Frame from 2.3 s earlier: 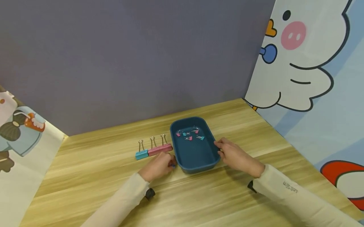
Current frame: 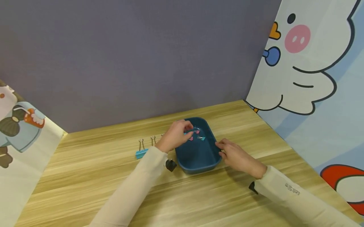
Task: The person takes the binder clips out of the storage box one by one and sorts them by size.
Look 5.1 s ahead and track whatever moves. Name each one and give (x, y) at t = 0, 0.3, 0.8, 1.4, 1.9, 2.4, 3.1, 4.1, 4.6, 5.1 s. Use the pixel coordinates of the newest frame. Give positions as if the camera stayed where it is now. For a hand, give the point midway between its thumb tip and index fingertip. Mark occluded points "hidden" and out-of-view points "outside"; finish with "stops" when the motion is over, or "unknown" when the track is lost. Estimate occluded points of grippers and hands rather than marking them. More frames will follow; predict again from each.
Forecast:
left hand: (195, 132) (199, 129) (204, 131) (195, 135) (195, 134) (196, 135) (198, 129) (173, 151) (164, 167) (166, 172)

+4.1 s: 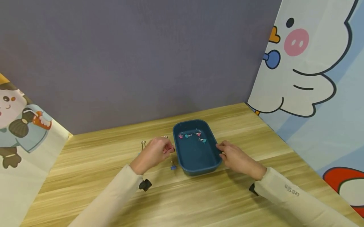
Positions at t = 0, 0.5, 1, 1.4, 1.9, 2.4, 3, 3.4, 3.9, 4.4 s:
left hand: (173, 152) (165, 168) (167, 174) (169, 173) (171, 172) (173, 154) (178, 143) (183, 136) (193, 128) (201, 128)

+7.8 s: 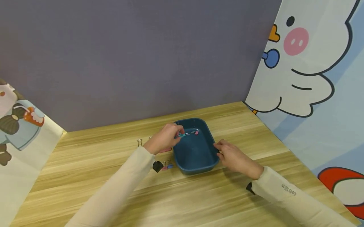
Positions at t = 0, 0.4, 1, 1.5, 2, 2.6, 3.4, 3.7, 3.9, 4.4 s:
small teal binder clip: (180, 136) (172, 145) (160, 161) (159, 168) stops
left hand: (184, 137) (175, 146) (161, 164) (160, 169) (161, 172) (161, 171) (162, 160) (169, 154) (173, 148) (187, 141)

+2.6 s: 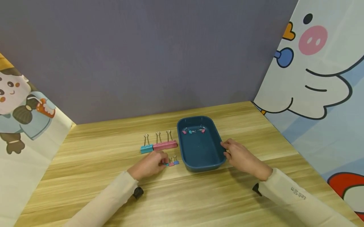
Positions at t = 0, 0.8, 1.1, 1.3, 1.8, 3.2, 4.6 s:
left hand: (168, 167) (169, 156) (176, 150) (181, 145) (194, 138) (208, 129) (208, 132)

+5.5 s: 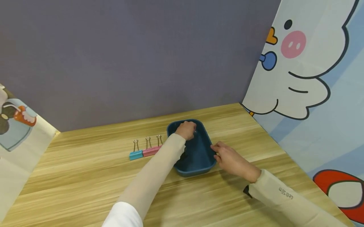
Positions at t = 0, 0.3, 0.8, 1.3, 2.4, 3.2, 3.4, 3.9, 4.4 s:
small pink binder clip: hidden (190, 128) (190, 129) (184, 132) (155, 154) (151, 169) stops
left hand: (195, 134) (192, 130) (196, 132) (189, 135) (160, 159) (153, 172) (152, 172) (152, 174) (156, 162)

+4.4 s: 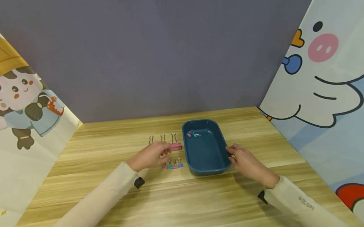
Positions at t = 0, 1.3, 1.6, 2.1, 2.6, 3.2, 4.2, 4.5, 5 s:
small teal binder clip: (195, 135) (195, 135) hidden hidden hidden hidden (200, 140) (202, 138) (200, 135)
left hand: (171, 158) (202, 136) (204, 134) (202, 136) (199, 134) (198, 136) (201, 141) (203, 139) (202, 137)

